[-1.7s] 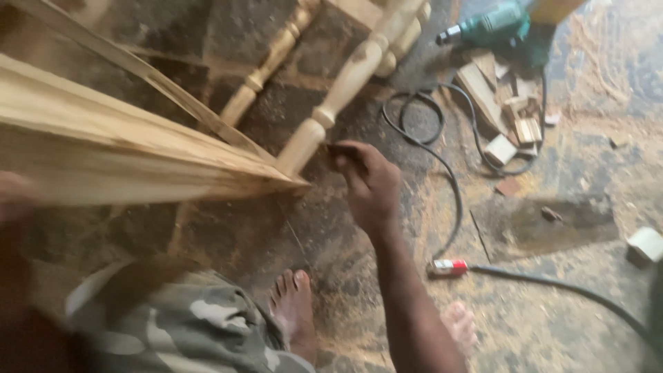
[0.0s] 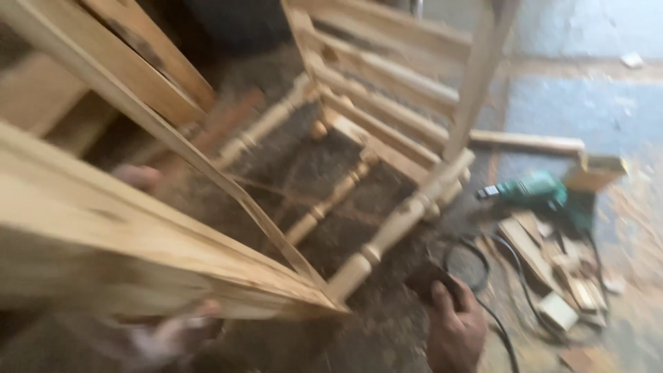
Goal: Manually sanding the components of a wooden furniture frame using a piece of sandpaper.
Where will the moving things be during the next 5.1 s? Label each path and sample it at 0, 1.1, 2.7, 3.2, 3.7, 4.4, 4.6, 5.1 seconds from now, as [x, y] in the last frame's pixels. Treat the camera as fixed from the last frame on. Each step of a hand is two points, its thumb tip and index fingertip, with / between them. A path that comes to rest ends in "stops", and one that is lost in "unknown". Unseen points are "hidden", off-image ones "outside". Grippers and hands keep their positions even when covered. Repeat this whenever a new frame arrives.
small dark brown sandpaper piece: [430, 282] [415, 269] hidden hidden [406, 313] outside hidden hidden
left hand: [265, 367]/[230, 354] [138, 311]/[140, 229] [231, 309]/[223, 294] [250, 329]/[236, 304] [277, 331]/[266, 318] outside unknown
right hand: [439, 285]/[436, 273] [423, 275]/[421, 257] unknown

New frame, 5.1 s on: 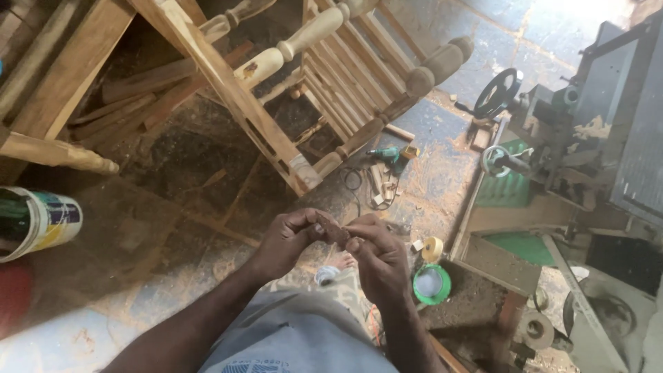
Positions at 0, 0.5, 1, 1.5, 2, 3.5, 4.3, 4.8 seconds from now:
small dark brown sandpaper piece: [333, 231] [345, 222] [347, 222] [351, 232] [299, 258] [298, 260] [292, 267] [288, 264]
left hand: [324, 229]/[333, 231] [326, 228]/[335, 226] [327, 229]/[332, 225] [334, 236]/[340, 236] [286, 272]/[295, 273] [282, 276]/[291, 275] [276, 283]/[284, 278] [272, 281]/[278, 274]
right hand: [352, 244]/[344, 233] [365, 215]/[366, 207] [374, 211]/[363, 201] [370, 224]/[368, 220] [335, 180]/[323, 165] [335, 183]/[323, 173] [337, 174]/[321, 166] [345, 174]/[334, 164]

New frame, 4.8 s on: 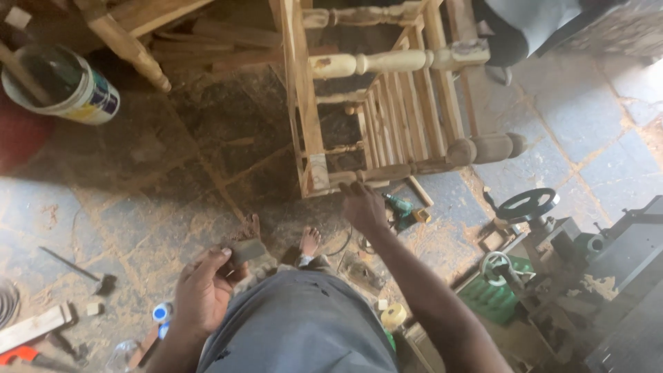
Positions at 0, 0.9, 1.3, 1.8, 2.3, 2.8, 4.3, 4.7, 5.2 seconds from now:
small dark brown sandpaper piece: [246, 248] [307, 167] [308, 166] [250, 145] [238, 111] [242, 127] [283, 184] [261, 179] [305, 185]
left hand: [222, 254]/[231, 251] [284, 167]/[292, 163] [285, 164]/[293, 161] [230, 154]/[220, 162] [225, 118]/[223, 116] [222, 132]/[224, 128] [275, 195]/[282, 203] [251, 193]/[262, 196] [287, 192]/[291, 195]
right hand: [345, 198]/[340, 184] [589, 204]/[571, 188] [594, 207]/[576, 191] [410, 188]/[469, 158] [418, 178]/[494, 161] [442, 140]/[519, 128] [298, 181]/[292, 165] [272, 177]/[273, 167] [306, 65]/[293, 70]

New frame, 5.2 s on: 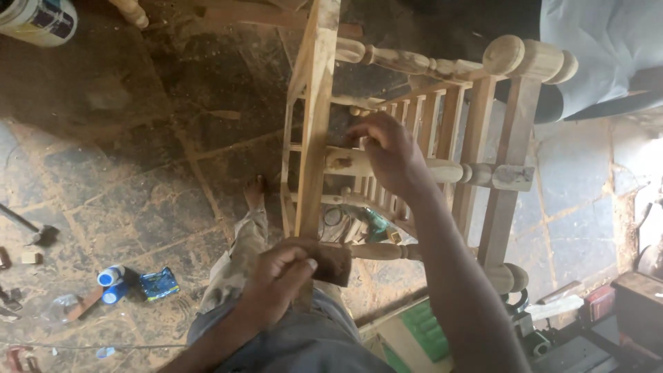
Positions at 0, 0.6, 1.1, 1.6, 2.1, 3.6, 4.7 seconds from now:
small dark brown sandpaper piece: [330, 263] [337, 259] [336, 257] [336, 260] [334, 262] [358, 307] hidden
left hand: [310, 267]/[313, 270] [317, 261]/[313, 267] [318, 260]/[316, 264] [316, 262]/[311, 265] [315, 265]/[318, 263] [331, 290]/[349, 285] unknown
right hand: [373, 135]/[355, 131] [336, 167]/[332, 147] [335, 167]/[337, 163] [340, 174]/[336, 143] [337, 168]/[335, 159] [383, 317]/[377, 299] outside

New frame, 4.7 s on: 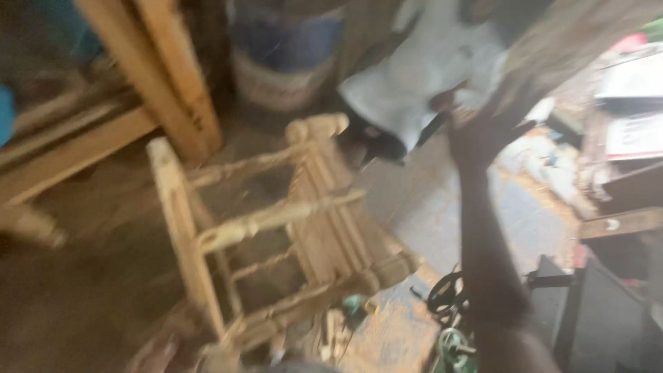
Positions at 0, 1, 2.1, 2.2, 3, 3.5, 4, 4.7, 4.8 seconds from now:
small dark brown sandpaper piece: hidden hidden outside outside outside outside outside [28, 129] [51, 113]
right hand: [446, 106]/[513, 77] [617, 156]/[594, 125] [352, 220]/[368, 201] [344, 224]/[362, 207] [339, 240]/[354, 217] [289, 250]/[287, 243] [229, 259]/[236, 240] [192, 186]/[201, 177] [196, 179]/[208, 170]

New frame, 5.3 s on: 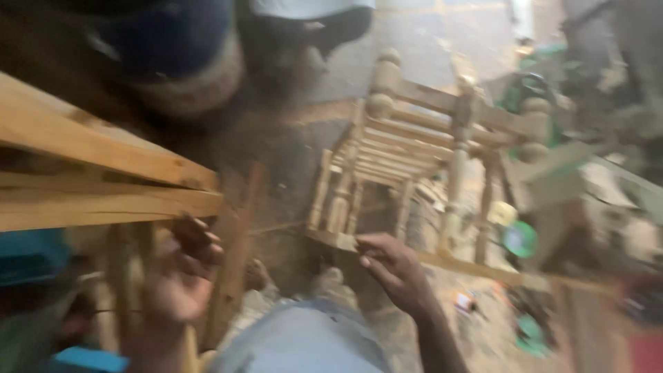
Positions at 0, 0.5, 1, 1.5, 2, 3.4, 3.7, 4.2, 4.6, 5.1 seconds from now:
small dark brown sandpaper piece: [195, 238] [234, 175] [245, 116] [321, 136] [314, 141] [348, 168] [356, 229] [358, 186] [363, 89] [384, 242]
left hand: [172, 241]/[189, 225] [215, 177]/[233, 165] [227, 113]/[240, 108] [316, 120]/[325, 125] [321, 129]/[329, 138] [342, 156]/[355, 157] [347, 219]/[359, 218] [344, 171]/[354, 162] [341, 92]/[365, 70] [370, 242]/[383, 228]
right hand: [371, 260]/[364, 241] [399, 218]/[500, 209] [407, 69]/[506, 5] [334, 142]/[339, 118] [326, 150]/[345, 128] [371, 316]/[390, 290] unknown

